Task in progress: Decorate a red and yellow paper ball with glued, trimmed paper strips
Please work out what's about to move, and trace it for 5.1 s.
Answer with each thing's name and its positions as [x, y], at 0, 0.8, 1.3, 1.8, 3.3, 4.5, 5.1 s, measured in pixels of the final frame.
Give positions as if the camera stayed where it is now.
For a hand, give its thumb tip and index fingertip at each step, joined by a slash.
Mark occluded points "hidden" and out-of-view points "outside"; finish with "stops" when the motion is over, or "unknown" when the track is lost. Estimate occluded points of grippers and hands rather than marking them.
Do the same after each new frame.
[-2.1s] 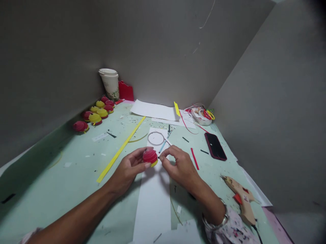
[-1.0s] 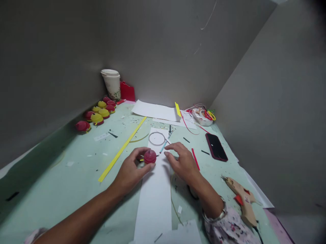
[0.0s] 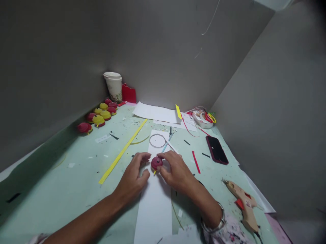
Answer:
red and yellow paper ball: [156, 164] [157, 163] [157, 164] [157, 164] [165, 152] [152, 148] [151, 148]
black-handled scissors: [192, 193] [192, 193] [192, 193] [192, 193] [192, 193] [189, 179] [187, 174]
left hand: [148, 170]/[152, 157] [150, 164]/[152, 159] [150, 156]/[152, 153] [152, 155]/[153, 153] [151, 150]/[154, 154] [147, 151]/[152, 152] [147, 150]/[153, 152]
right hand: [160, 167]/[156, 157] [160, 166]/[159, 156] [165, 161]/[163, 157] [170, 153]/[169, 158] [171, 150]/[168, 148] [196, 188]/[190, 181] [187, 182]/[184, 169]

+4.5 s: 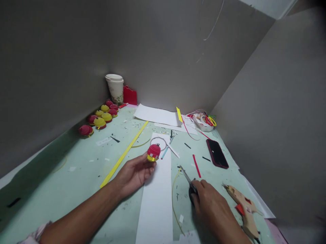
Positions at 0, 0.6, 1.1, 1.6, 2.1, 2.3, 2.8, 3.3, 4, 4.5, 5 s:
black-handled scissors: [191, 184] [189, 180] [167, 186] [167, 186] [169, 186] [170, 185] [168, 186] [170, 186] [175, 183] [174, 185] [172, 186]
right hand: [197, 192]/[190, 186] [189, 188]/[185, 174] [172, 189]/[159, 187] [171, 189]/[159, 187] [172, 191]/[159, 186] [175, 190]/[162, 185] [172, 190]/[160, 187] [175, 190]/[161, 186] [179, 190]/[166, 181] [174, 191]/[167, 183] [175, 195]/[167, 181]

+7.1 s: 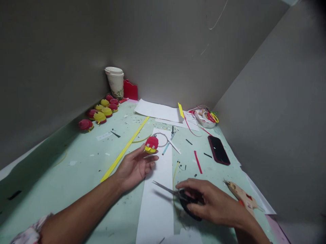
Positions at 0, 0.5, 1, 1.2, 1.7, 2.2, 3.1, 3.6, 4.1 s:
red and yellow paper ball: [151, 144] [151, 144] [153, 146] [153, 146] [152, 145] [149, 144] [156, 150] stops
black-handled scissors: [180, 195] [185, 179] [184, 177] [184, 175] [184, 170] [189, 164] [177, 182] stops
left hand: [147, 147]/[155, 151] [146, 146]/[155, 150] [148, 147]/[155, 151] [148, 147]/[155, 149] [147, 147]/[154, 147] [144, 145]/[151, 145] [150, 149]/[159, 154] stops
right hand: [193, 207]/[177, 192] [191, 190]/[182, 177] [189, 186]/[182, 173] [189, 182]/[182, 171] [190, 176]/[182, 165] [194, 172]/[189, 159] [176, 191]/[170, 176] [175, 189]/[169, 177] [174, 189]/[168, 179]

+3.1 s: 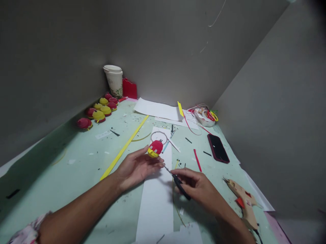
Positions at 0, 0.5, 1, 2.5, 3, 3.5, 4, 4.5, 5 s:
black-handled scissors: [176, 180] [176, 180] [176, 181] [176, 180] [176, 180] [178, 181] [178, 180] [177, 180] [177, 187]
right hand: [175, 189]/[169, 174] [175, 187]/[168, 175] [173, 187]/[168, 177] [175, 187]/[168, 178] [174, 188]/[168, 179] [176, 185]/[170, 178] [176, 185]/[170, 178] [176, 185]/[169, 176] [175, 196]/[168, 184]

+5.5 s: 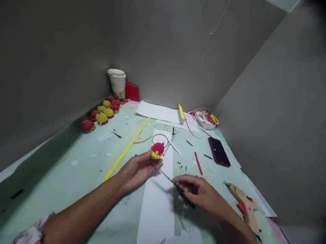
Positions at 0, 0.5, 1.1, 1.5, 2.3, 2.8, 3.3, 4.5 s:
red and yellow paper ball: [157, 150] [156, 150] [157, 151] [157, 152] [158, 152] [158, 154] [160, 156] [161, 156]
black-handled scissors: [177, 187] [177, 184] [176, 182] [176, 181] [186, 185] [187, 178] [185, 182] [191, 168]
left hand: [153, 153]/[158, 152] [151, 149]/[159, 153] [152, 149]/[160, 157] [153, 151]/[161, 159] [154, 154]/[160, 156] [154, 154]/[160, 159] [156, 155]/[162, 160] [163, 164]/[160, 155]
right hand: [175, 197]/[170, 185] [175, 190]/[170, 181] [174, 186]/[169, 177] [173, 187]/[168, 176] [185, 196]/[177, 182] [189, 186]/[181, 174] [185, 189]/[176, 177] [190, 169]/[186, 161]

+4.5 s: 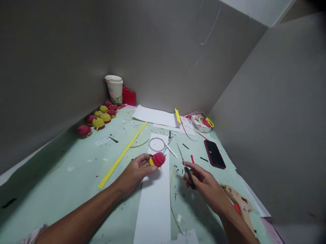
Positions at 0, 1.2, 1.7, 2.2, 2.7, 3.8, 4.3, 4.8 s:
red and yellow paper ball: [157, 160] [155, 159] [155, 159] [157, 159] [158, 161] [179, 149] [173, 153] [165, 159]
black-handled scissors: [187, 171] [170, 190] [181, 167] [180, 148] [173, 148] [188, 146] [187, 145] [181, 148]
left hand: [159, 167]/[157, 159] [156, 166]/[151, 157] [156, 164]/[152, 156] [154, 160]/[158, 161] [154, 159]/[161, 164] [156, 161]/[153, 164] [157, 165]/[156, 143] [166, 167]/[164, 158]
right hand: [186, 172]/[182, 164] [169, 194]/[162, 187] [182, 177]/[179, 162] [169, 163]/[178, 138] [162, 162]/[172, 136] [185, 146]/[187, 139] [179, 149]/[184, 137] [170, 154]/[178, 139]

